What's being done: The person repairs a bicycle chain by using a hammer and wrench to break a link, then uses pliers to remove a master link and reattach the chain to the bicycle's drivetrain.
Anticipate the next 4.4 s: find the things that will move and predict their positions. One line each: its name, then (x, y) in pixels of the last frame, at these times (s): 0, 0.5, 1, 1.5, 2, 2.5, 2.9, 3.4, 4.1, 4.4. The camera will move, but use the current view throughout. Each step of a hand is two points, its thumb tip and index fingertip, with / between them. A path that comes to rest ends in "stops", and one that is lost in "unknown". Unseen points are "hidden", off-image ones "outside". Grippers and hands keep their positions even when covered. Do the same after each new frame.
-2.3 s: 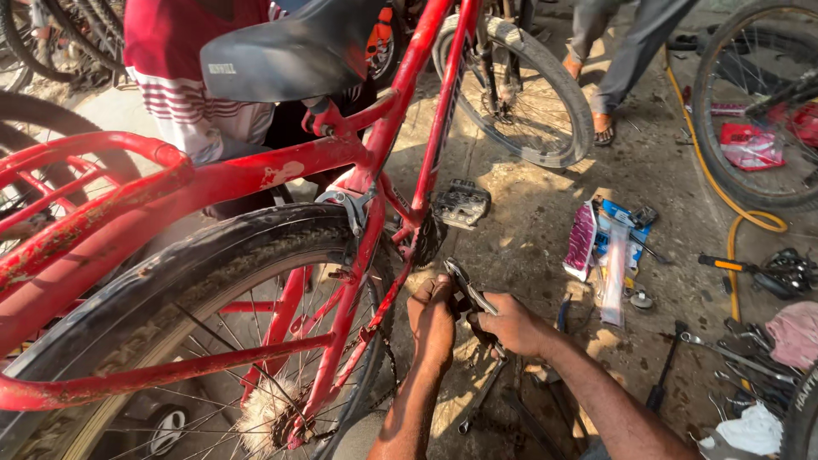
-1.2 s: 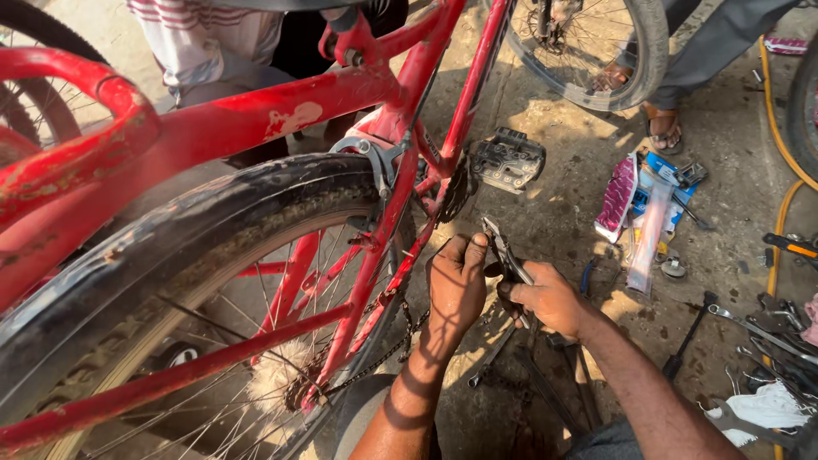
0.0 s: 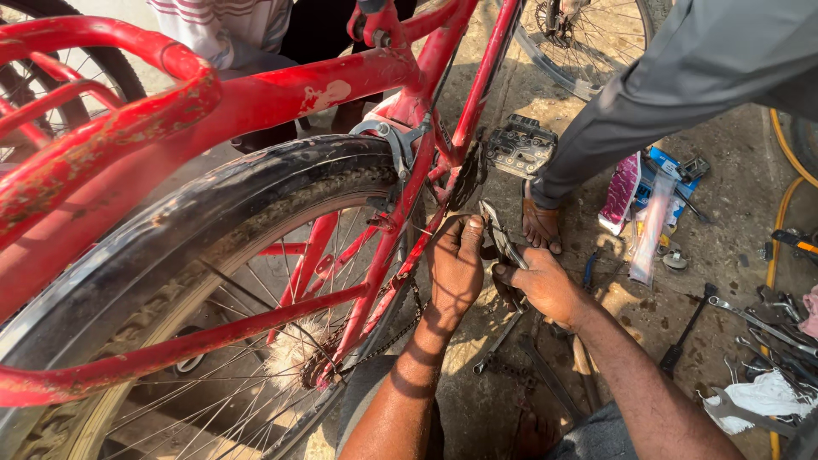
steel pliers: (501, 238) (499, 237) (507, 219) (444, 273) (415, 297) (407, 303) (408, 301) (408, 292) (448, 284) (498, 232)
long bicycle chain: (417, 304) (416, 304) (399, 346) (449, 309) stops
left hand: (477, 218)/(482, 227) (475, 218)/(482, 227) (469, 236)/(451, 221) (345, 349)/(339, 343) (275, 355)/(283, 348) (228, 358)/(272, 329) (220, 422)/(242, 351) outside/(190, 447) (293, 438)/(283, 399) (482, 312)/(467, 286)
right hand: (508, 274)/(506, 277) (499, 267)/(510, 281) (497, 263)/(492, 256) (425, 276)/(424, 275) (388, 316)/(386, 312) (375, 320)/(382, 312) (371, 319)/(377, 314) (379, 325)/(383, 308) (436, 308)/(436, 305) (500, 283)/(511, 281)

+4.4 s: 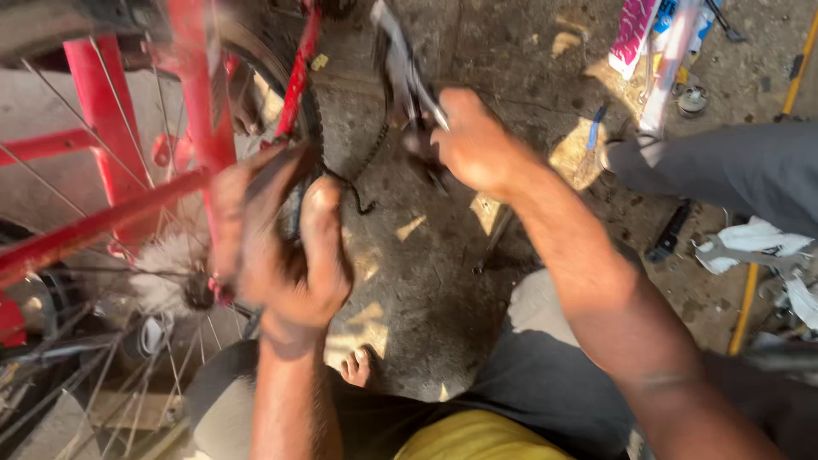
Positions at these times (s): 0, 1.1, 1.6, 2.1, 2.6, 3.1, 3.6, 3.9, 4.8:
steel pliers: (406, 70) (727, 137) (680, 245) (654, 307) (636, 346) (797, 326) (498, 170) (475, 195) hidden
long bicycle chain: (348, 187) (426, 189) (413, 178) (405, 182) (404, 199) (410, 199) (414, 200) (411, 204) (394, 174)
blue plastic spool stool: hidden hidden hidden hidden (626, 326) (749, 257) (540, 198) (510, 222) (452, 320)
left hand: (309, 190)/(281, 149) (446, 121)/(430, 137) (435, 114)/(414, 121) (432, 121)/(413, 124) (426, 119)/(411, 126) (455, 118)/(444, 126) (473, 146)/(466, 142) (467, 149)/(461, 145) (435, 116)/(428, 112)
right hand: (418, 150)/(434, 146) (722, 217)/(685, 188) (540, 413)/(530, 405) (524, 410)/(518, 402) (601, 360)/(612, 354) (725, 295)/(760, 299) (496, 204)/(515, 182) (475, 232)/(495, 199) (456, 330)/(457, 331)

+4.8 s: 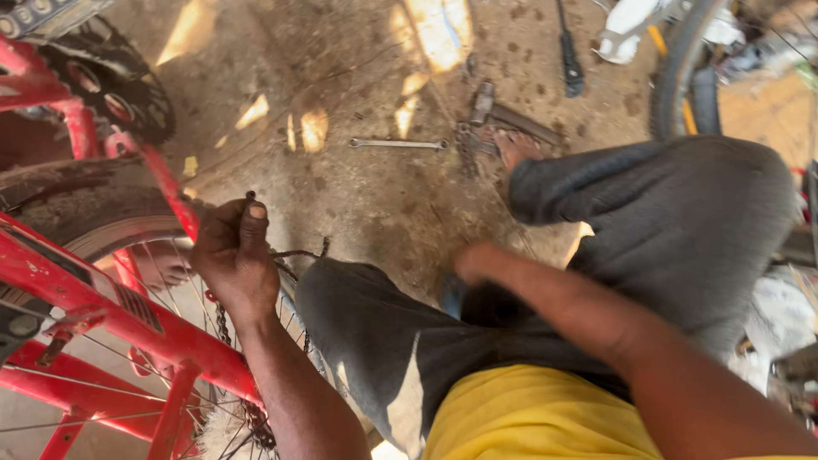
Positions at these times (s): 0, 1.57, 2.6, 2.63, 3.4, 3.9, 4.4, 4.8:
steel pliers: hidden (222, 201) hidden hidden hidden (280, 137) (329, 81) (331, 113)
long bicycle chain: (291, 256) (237, 286) hidden hidden hidden (332, 256) (342, 202) (223, 285)
blue plastic spool stool: (455, 294) hidden hidden hidden hidden (471, 280) stops
left hand: (258, 206)/(253, 205) (242, 201)/(263, 191) (285, 127)/(296, 128) (292, 125)/(302, 127) unknown
right hand: (475, 280)/(477, 279) (277, 209)/(265, 192) (308, 162)/(298, 145) (312, 159)/(301, 141) (333, 128)/(327, 100) (308, 176)/(294, 161) (328, 117)/(311, 119) (361, 160)/(337, 138)

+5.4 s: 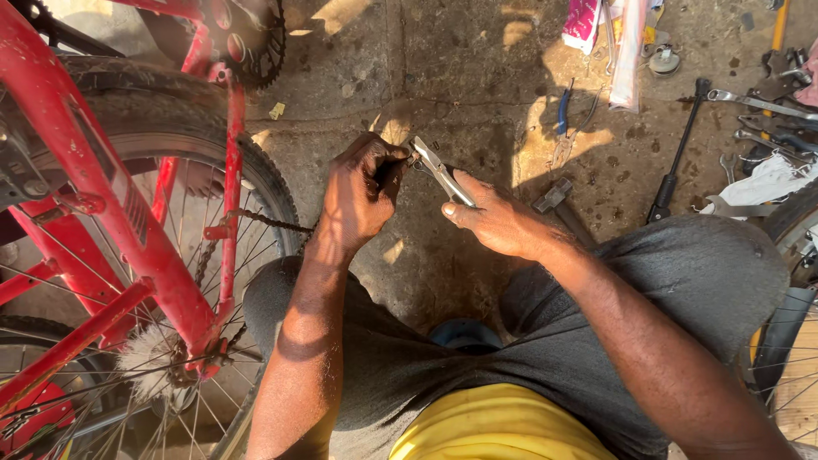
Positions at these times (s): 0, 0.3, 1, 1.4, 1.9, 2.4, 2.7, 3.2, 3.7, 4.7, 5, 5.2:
steel pliers: (437, 170) (434, 188) (447, 183) (435, 196) (440, 198) (438, 190) (439, 172) (435, 187) (512, 137) (596, 243) (563, 239) (575, 246)
long bicycle chain: (275, 224) (267, 226) (271, 220) (268, 230) (270, 228) (268, 226) (257, 207) (269, 232) (274, 239) (300, 239) (296, 219) (288, 220)
black bicycle kickstand: (677, 153) (677, 153) (677, 153) (677, 153) (677, 153) (677, 153) (677, 153) (677, 153) (677, 153) (677, 153) (677, 153) (694, 169)
left hand: (398, 168)/(399, 153) (404, 173)/(408, 175) (409, 184)/(406, 187) (402, 180)/(407, 176) (406, 189)/(401, 189) (401, 184)/(400, 184) (393, 184)/(387, 183) (408, 187)/(404, 188) (414, 199)/(419, 195) (412, 177)/(418, 175) (400, 170)/(401, 167) (402, 174)/(401, 165)
right hand: (443, 209)/(447, 175) (438, 237)/(424, 199) (457, 212)/(461, 193) (432, 234)/(415, 218) (442, 240)/(432, 218) (442, 240)/(426, 202) (456, 214)/(449, 178) (455, 220)/(450, 183) (490, 157)/(490, 134) (599, 248)/(614, 240) (568, 253)/(582, 246) (614, 225)/(640, 215)

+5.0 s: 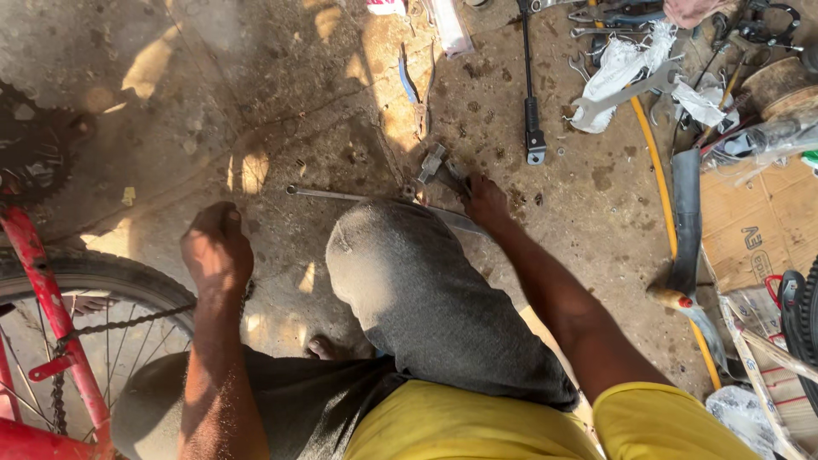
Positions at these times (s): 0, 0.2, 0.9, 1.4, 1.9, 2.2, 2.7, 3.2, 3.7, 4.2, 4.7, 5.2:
long bicycle chain: (134, 321) (125, 328) (281, 284) (151, 325) (116, 336) (222, 338) (280, 317) (289, 307) (284, 337) (284, 337) (269, 353) (256, 358)
black bicycle kickstand: (529, 87) (512, 72) (627, 205) hidden hidden hidden hidden hidden hidden hidden hidden hidden
left hand: (231, 211)/(233, 205) (236, 213)/(234, 203) (270, 223)/(272, 212) (254, 225)/(253, 209) (230, 245)/(211, 221) (268, 232)/(271, 229) (335, 228)/(323, 217) (337, 224)/(341, 223) (185, 339)/(159, 335) outside outside outside
right hand: (459, 194)/(469, 181) (484, 150)/(501, 130) (576, 188)/(585, 183) (479, 233)/(476, 223) (469, 220)/(472, 208) (412, 244)/(413, 234) (428, 200)/(434, 195) (413, 199)/(418, 194) (367, 182)/(369, 177) (121, 259)/(100, 248) (151, 383)/(144, 372) (78, 394)/(98, 393)

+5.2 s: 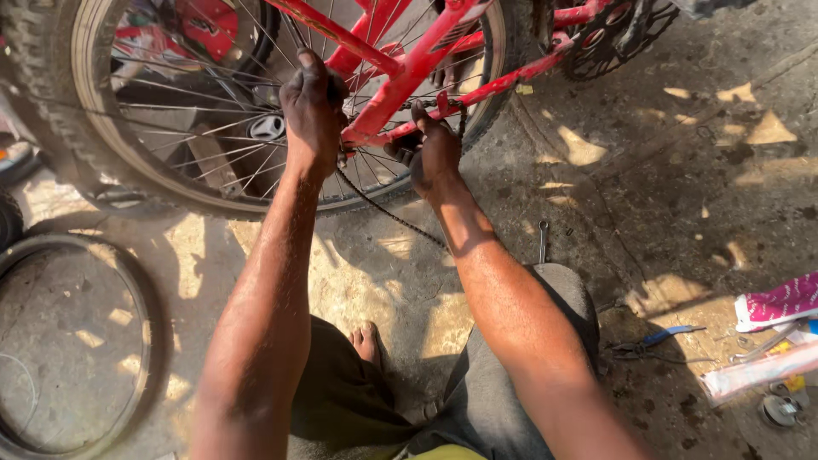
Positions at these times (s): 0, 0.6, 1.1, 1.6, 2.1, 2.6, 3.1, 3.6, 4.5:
long bicycle chain: (390, 215) (417, 200) (439, 215) (424, 208) (423, 222) (421, 224) (475, 181) (482, 156) (487, 163)
left hand: (304, 51)/(335, 95) (335, 49)/(364, 98) (326, 45)/(337, 38) (599, 190)/(602, 176) (493, 244)/(493, 241) (490, 245)/(485, 242) (584, 226)/(590, 225) (626, 206)/(623, 208) (668, 182)/(681, 180)
right hand: (422, 104)/(413, 113) (435, 127)/(432, 125) (481, 175)/(481, 162) (647, 221)/(655, 198) (582, 270)/(582, 258) (571, 271)/(569, 266) (613, 269)/(611, 260) (635, 229)/(643, 203) (666, 205)/(658, 205)

